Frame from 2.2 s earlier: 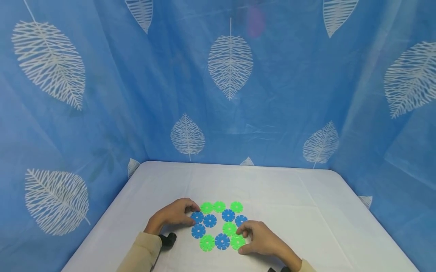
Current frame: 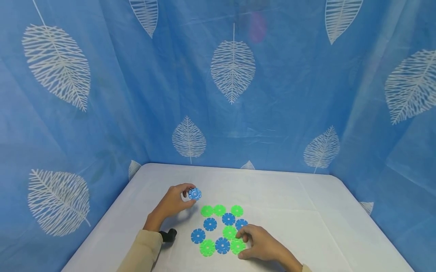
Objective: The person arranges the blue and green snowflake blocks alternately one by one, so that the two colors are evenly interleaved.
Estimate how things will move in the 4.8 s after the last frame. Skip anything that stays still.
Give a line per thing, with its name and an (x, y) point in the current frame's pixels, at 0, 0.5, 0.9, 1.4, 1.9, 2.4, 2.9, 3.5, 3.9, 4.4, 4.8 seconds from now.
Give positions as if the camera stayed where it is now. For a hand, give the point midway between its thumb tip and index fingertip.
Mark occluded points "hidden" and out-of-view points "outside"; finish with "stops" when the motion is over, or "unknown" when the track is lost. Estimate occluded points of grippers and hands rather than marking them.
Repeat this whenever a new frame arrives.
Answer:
blue snowflake block: (195, 194) (191, 185) (187, 181) (183, 187) stops
green snowflake block: (238, 246) (238, 246) (238, 246) (238, 246) (238, 246) (238, 246) (238, 246) (238, 246) (240, 241) (235, 215) (225, 196)
left hand: (197, 197) (192, 186) (188, 182) (184, 188) stops
right hand: (238, 249) (238, 249) (238, 248) (238, 249) (238, 249) (239, 248) (239, 249) (239, 249) (241, 244) (235, 218) (226, 199)

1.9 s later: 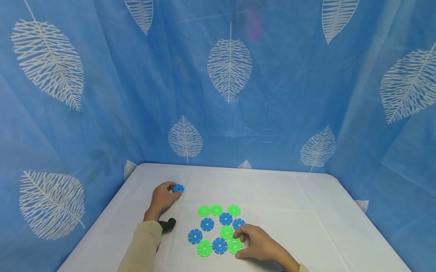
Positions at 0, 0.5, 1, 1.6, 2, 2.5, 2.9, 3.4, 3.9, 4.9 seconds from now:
green snowflake block: (235, 246) (235, 246) (235, 246) (235, 246) (237, 241) (231, 215) (222, 196) (213, 186) (201, 184) (192, 188)
right hand: (235, 249) (236, 248) (236, 249) (236, 249) (238, 244) (232, 218) (223, 199) (213, 189) (201, 186) (193, 190)

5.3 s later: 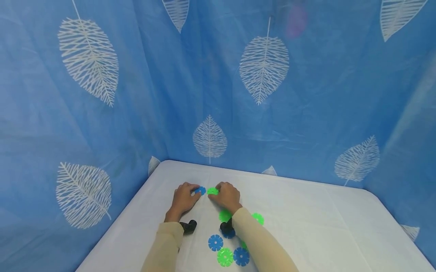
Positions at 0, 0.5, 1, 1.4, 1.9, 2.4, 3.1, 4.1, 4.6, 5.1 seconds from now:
right hand: (214, 193) (214, 194) (221, 192) (227, 190) (249, 189) (263, 200) (271, 217) (268, 240) stops

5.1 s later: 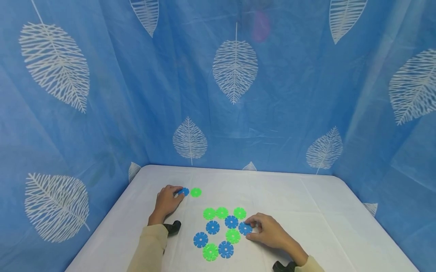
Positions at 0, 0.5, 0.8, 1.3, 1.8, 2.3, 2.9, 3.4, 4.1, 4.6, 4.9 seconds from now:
blue snowflake block: (245, 228) (246, 228) (245, 228) (244, 228) (244, 228) (244, 228) (245, 229) (245, 226) (238, 205) (227, 193) (220, 188)
right hand: (247, 231) (247, 230) (247, 230) (246, 232) (246, 230) (246, 230) (247, 232) (248, 229) (240, 208) (230, 196) (223, 190)

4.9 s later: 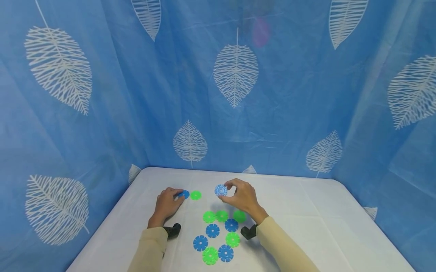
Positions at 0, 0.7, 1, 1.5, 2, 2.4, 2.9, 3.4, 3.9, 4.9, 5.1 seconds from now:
blue snowflake block: (221, 190) (215, 188) (213, 187) (207, 192) (206, 194) stops
right hand: (223, 193) (217, 189) (214, 189) (209, 194) (208, 196) (209, 198) (209, 198) (209, 199) (212, 193) (235, 186) (239, 190)

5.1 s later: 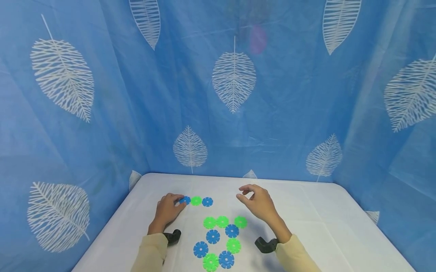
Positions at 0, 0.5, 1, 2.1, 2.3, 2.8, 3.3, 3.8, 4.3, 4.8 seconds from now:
right hand: (239, 194) (242, 205) (244, 214) (241, 224) (242, 224) (242, 225) (242, 224) (242, 224) (243, 223) (244, 218)

